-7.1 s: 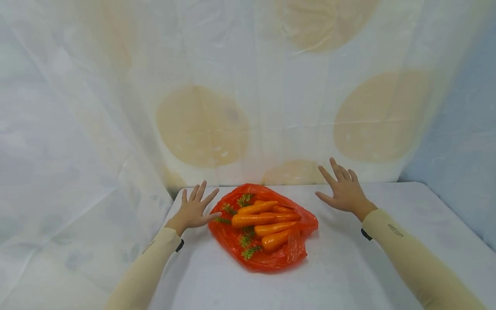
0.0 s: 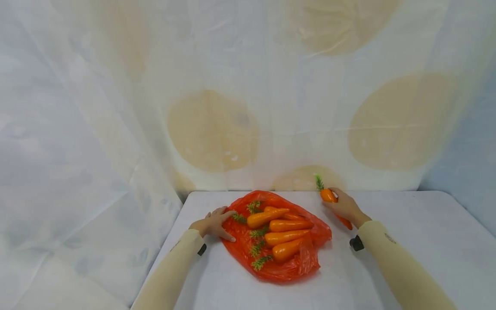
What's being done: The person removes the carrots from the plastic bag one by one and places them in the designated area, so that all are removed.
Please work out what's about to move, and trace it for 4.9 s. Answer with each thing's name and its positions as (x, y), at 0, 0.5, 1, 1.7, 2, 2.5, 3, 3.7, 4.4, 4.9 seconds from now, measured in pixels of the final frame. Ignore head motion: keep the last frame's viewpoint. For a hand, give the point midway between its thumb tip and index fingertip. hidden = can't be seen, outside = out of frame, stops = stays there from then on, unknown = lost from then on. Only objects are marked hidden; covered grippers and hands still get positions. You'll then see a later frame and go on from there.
right hand: (327, 197) (330, 201) (333, 201) (335, 202) (333, 202) (333, 203) (333, 202) (335, 204) (336, 205) (341, 200)

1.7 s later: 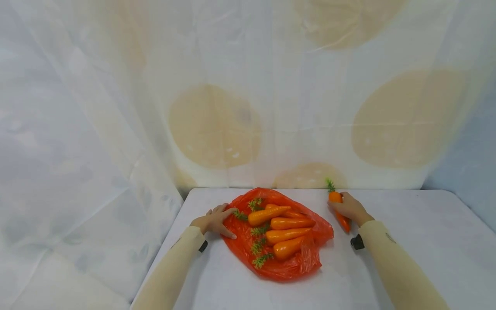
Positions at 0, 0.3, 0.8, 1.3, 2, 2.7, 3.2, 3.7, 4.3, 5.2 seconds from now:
right hand: (336, 200) (334, 201) (335, 201) (335, 201) (336, 202) (338, 204) (343, 199) (354, 183) (357, 184) (330, 180)

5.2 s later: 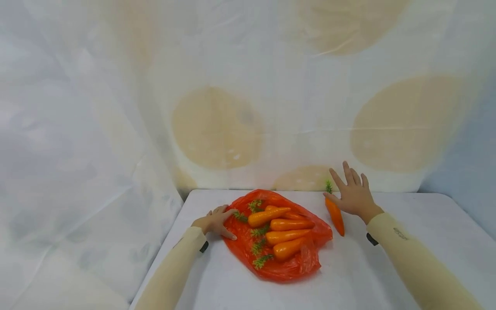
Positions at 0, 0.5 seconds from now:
right hand: (329, 182) (308, 191)

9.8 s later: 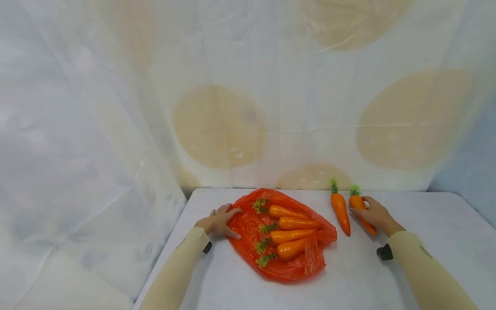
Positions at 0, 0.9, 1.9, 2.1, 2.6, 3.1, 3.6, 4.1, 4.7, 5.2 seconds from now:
right hand: (358, 205) (357, 207) (357, 207) (358, 208) (359, 208) (363, 204) (377, 195) (382, 195) (377, 194) (365, 194)

